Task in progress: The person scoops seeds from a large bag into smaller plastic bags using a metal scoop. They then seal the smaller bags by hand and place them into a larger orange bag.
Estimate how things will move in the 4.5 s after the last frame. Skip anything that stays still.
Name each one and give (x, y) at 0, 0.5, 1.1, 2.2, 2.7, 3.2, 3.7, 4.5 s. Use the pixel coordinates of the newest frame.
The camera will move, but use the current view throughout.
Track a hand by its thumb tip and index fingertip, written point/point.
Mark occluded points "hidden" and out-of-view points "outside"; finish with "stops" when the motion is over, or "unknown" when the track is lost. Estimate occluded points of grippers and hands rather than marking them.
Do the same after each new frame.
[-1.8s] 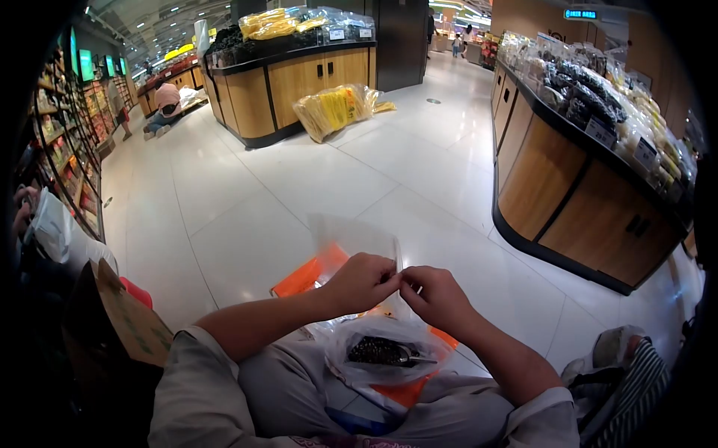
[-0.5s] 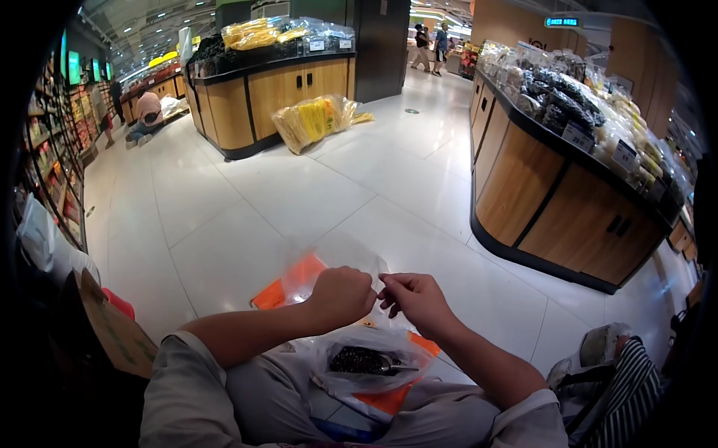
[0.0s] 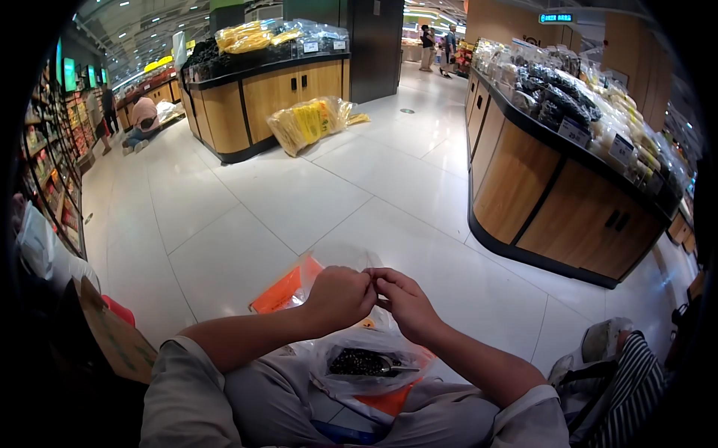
small clear plastic bag: (342, 260) (369, 246) (392, 267) (410, 276) (406, 277) (401, 274) (395, 286) (400, 297)
left hand: (371, 287)/(360, 289) (386, 297)/(380, 294) (404, 340)/(397, 337) (378, 271)/(376, 260) (349, 250)/(362, 262) (341, 249)/(352, 264) (340, 255)/(349, 270) (350, 269)/(352, 275)
right hand: (380, 275)/(364, 270) (387, 262)/(380, 256) (399, 257)/(386, 247) (402, 261)/(377, 255) (403, 268)/(366, 260) (400, 264)/(365, 262) (391, 269)/(356, 271) (374, 282)/(347, 274)

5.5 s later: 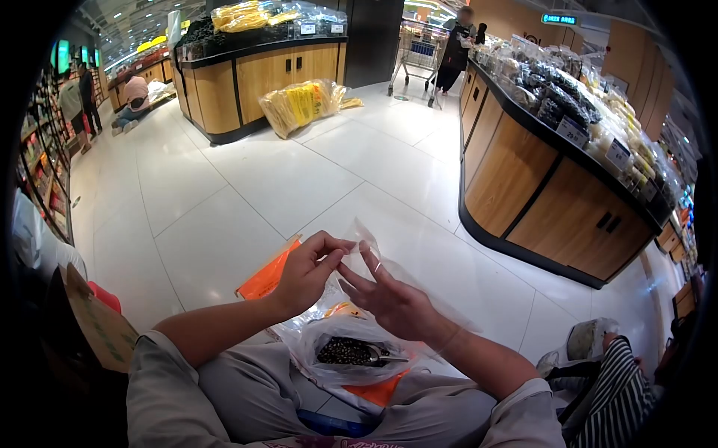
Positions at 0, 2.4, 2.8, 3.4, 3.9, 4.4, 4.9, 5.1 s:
small clear plastic bag: (393, 280) (380, 300) (363, 318) (322, 324) (296, 331) (326, 280) (323, 279) (310, 298)
left hand: (339, 250)/(347, 248) (347, 295)/(338, 254) (319, 365)/(355, 310) (328, 355)/(363, 350) (335, 399)/(376, 382) (352, 312)/(376, 295) (333, 285)/(346, 246) (312, 314)/(331, 280)
right hand: (376, 278)/(356, 244) (379, 271)/(340, 263) (348, 285)/(321, 274) (302, 292)/(292, 280) (284, 300)/(276, 289) (331, 295)/(323, 290) (394, 287)/(389, 285) (404, 324)/(404, 320)

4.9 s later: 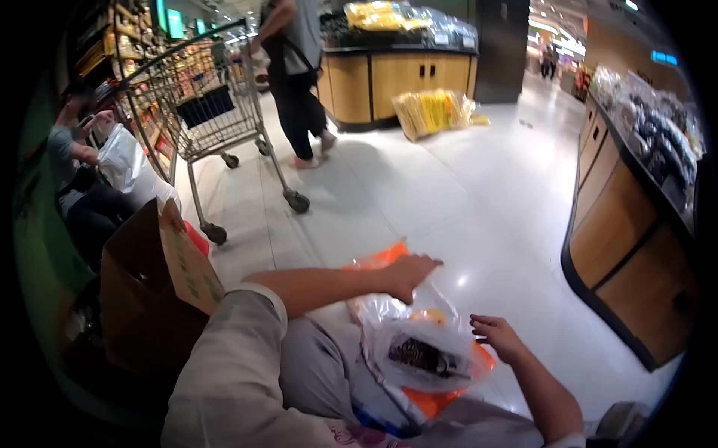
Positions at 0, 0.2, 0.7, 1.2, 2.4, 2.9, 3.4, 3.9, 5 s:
small clear plastic bag: (404, 289) (383, 304) (343, 315) (342, 321) (334, 314) (333, 313) (341, 312) (344, 324) (368, 334)
metal scoop: (444, 365) (444, 365) (444, 365) (428, 398) (408, 390) (411, 394) (408, 389) (408, 388) (396, 386)
left hand: (412, 298)/(440, 262) (378, 321)/(413, 293) (348, 357)/(387, 365) (346, 358)/(377, 367) (347, 355)/(365, 361) (342, 349)/(369, 354) (356, 350)/(395, 334) (360, 356)/(395, 333) (378, 367)/(418, 341)
right hand: (474, 322)/(470, 317) (468, 362)/(470, 358) (447, 389)/(449, 382) (445, 391)/(446, 392) (410, 372)/(415, 368) (422, 386)/(424, 382) (423, 387)/(423, 386) (429, 387)/(428, 384) (420, 381)/(420, 380)

